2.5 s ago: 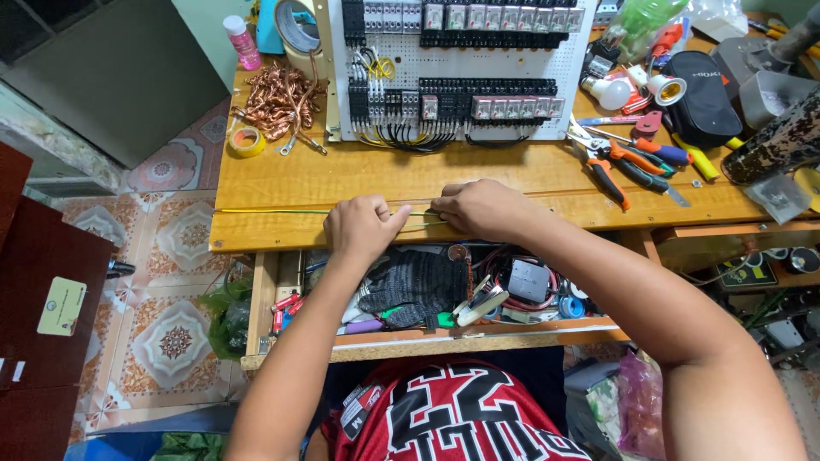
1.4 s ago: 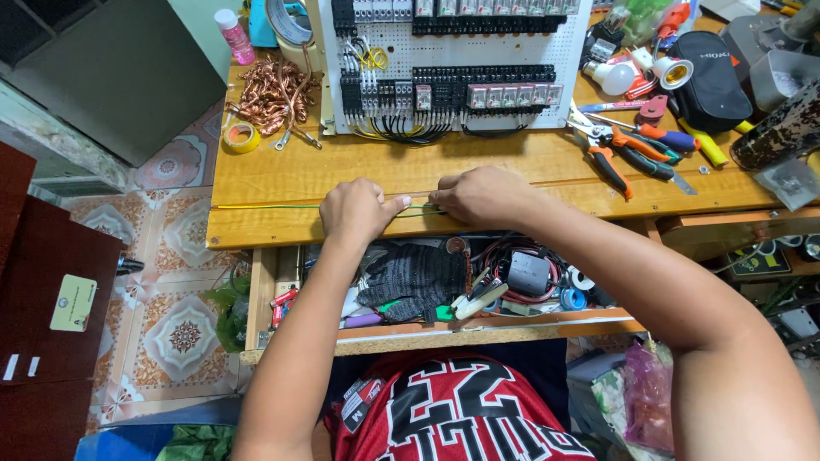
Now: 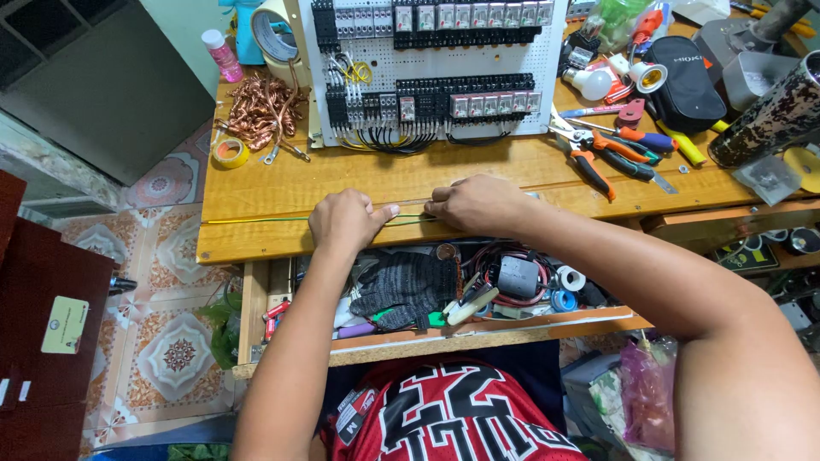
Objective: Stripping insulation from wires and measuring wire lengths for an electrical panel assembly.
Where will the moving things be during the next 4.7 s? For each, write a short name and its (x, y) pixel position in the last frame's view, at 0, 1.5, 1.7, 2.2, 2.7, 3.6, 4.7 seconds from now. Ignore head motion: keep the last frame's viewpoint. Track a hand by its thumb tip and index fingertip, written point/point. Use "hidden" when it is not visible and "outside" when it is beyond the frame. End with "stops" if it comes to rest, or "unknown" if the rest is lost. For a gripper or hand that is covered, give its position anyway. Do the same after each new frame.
left hand: (390, 210)/(367, 224) (397, 225)/(371, 238) (408, 219)/(371, 233) (413, 199)/(394, 203) (430, 217)/(411, 206) (414, 209)/(401, 209) (412, 207)/(402, 205)
right hand: (443, 213)/(440, 212) (457, 214)/(455, 211) stops

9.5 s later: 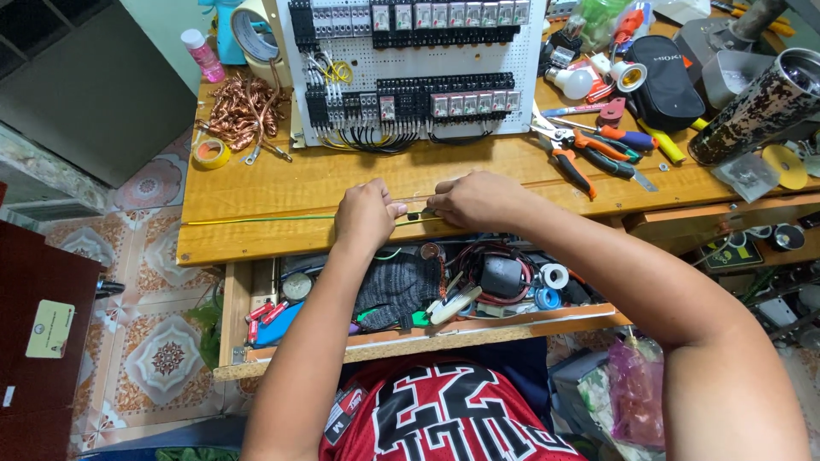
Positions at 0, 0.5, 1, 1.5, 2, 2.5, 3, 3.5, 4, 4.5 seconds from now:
right hand: (441, 213)/(443, 209) (441, 214)/(442, 210) (443, 214)/(446, 212) (445, 211)/(444, 209) (459, 212)/(456, 209) (445, 215)/(446, 212) (445, 212)/(448, 211) (452, 213)/(454, 211) (454, 210)/(453, 209) (462, 212)/(460, 208)

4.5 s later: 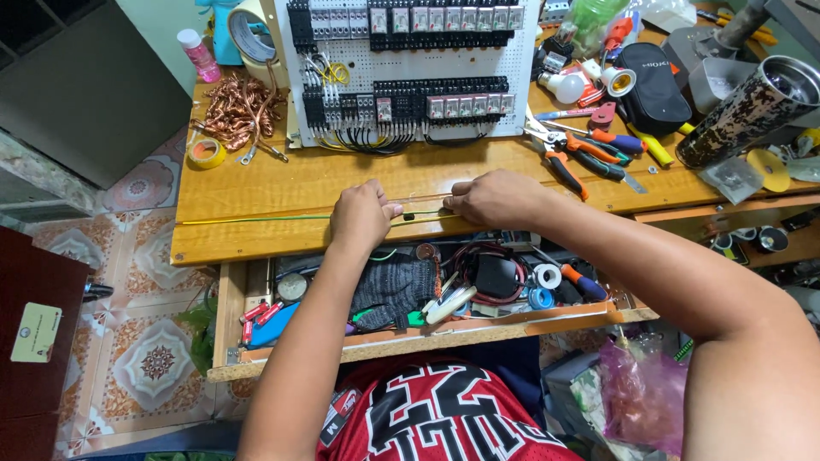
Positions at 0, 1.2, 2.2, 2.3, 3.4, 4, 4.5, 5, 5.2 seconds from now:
yellow-green insulated wire: (397, 218) (398, 218) (408, 212) (401, 214) (369, 216) (403, 212) (421, 189) (411, 242) (382, 157)
white utility knife: hidden (469, 205) (497, 184) (493, 180) (493, 172) stops
left hand: (394, 213)/(380, 213) (395, 212)/(381, 212) (410, 237)/(395, 230) (420, 251)/(404, 242) (193, 233)/(196, 223) (200, 223)/(199, 222) (199, 218)/(197, 220) (169, 213)/(169, 211) (177, 212)/(177, 212)
right hand: (459, 210)/(456, 207) (472, 208)/(469, 206) (482, 185)/(474, 177) (477, 183)/(471, 170) (454, 248)/(440, 223) (533, 174)/(534, 183) (583, 148)/(578, 158) (473, 302)/(456, 297) (364, 254)/(355, 243)

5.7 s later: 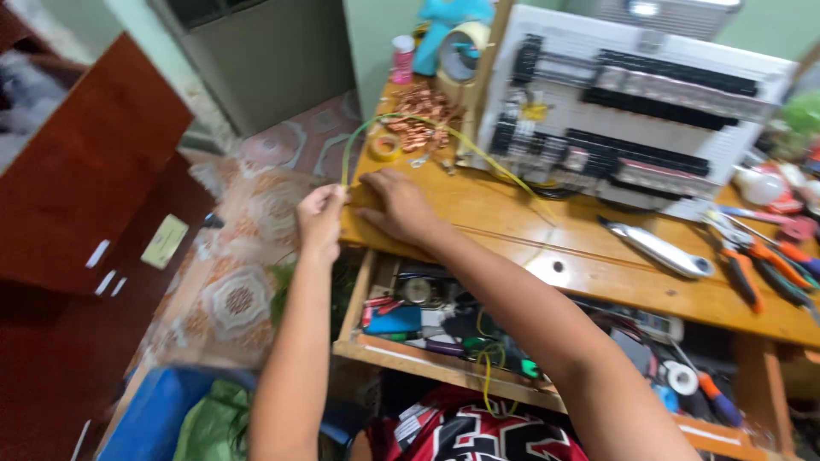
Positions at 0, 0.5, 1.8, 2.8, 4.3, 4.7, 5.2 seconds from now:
yellow-green insulated wire: (512, 177) (520, 175) (527, 191) (542, 213) (549, 331) (556, 326) (573, 328)
left hand: (343, 189)/(344, 186) (346, 206)/(344, 195) (368, 207)/(368, 197) (356, 226)/(356, 230) (378, 229)/(375, 240) (374, 235)/(380, 252) (541, 355)/(530, 371)
right hand: (364, 214)/(362, 181) (356, 206)/(355, 183) (402, 205)/(405, 200) (441, 194)/(449, 194) (694, 422)/(659, 422) (701, 413)/(679, 410) (696, 391)/(682, 391)

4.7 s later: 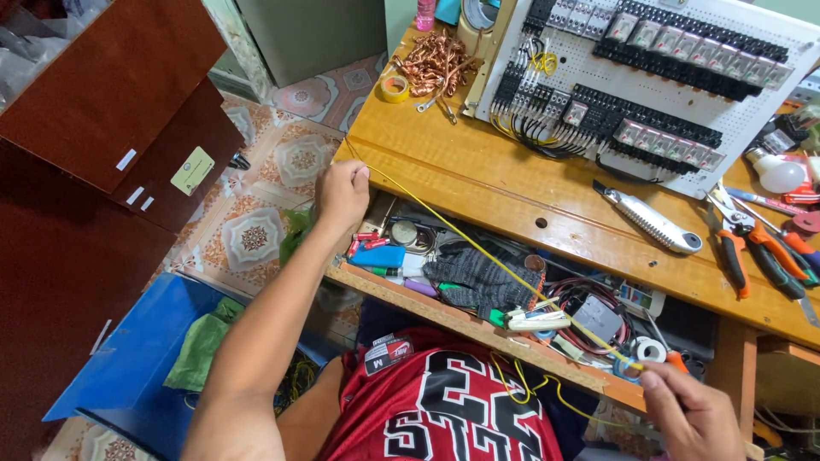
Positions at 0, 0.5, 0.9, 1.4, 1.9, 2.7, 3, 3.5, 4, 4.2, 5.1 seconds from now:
yellow-green insulated wire: (519, 279) (538, 285) (548, 275) (553, 270) (557, 277) (576, 286) (577, 278) (564, 276) (547, 267) (569, 268) (594, 284)
left hand: (362, 173)/(365, 189) (497, 302)/(485, 315) (582, 366)/(561, 375) (462, 246)/(453, 246) (462, 228)/(466, 239) (562, 338)/(542, 352) (590, 347)/(571, 354) (579, 348)/(557, 359) (532, 365)/(530, 362) (532, 365)/(532, 361) (509, 276)/(507, 277)
right hand: (646, 379)/(627, 376) (647, 361)/(635, 362) (653, 327)/(642, 330) (658, 333)/(647, 325) (655, 332)/(648, 327) (639, 301)/(636, 305) (655, 297)/(650, 302) (576, 308)/(563, 299) (503, 290)/(506, 306) (505, 279)/(506, 290) (529, 303)/(545, 278)

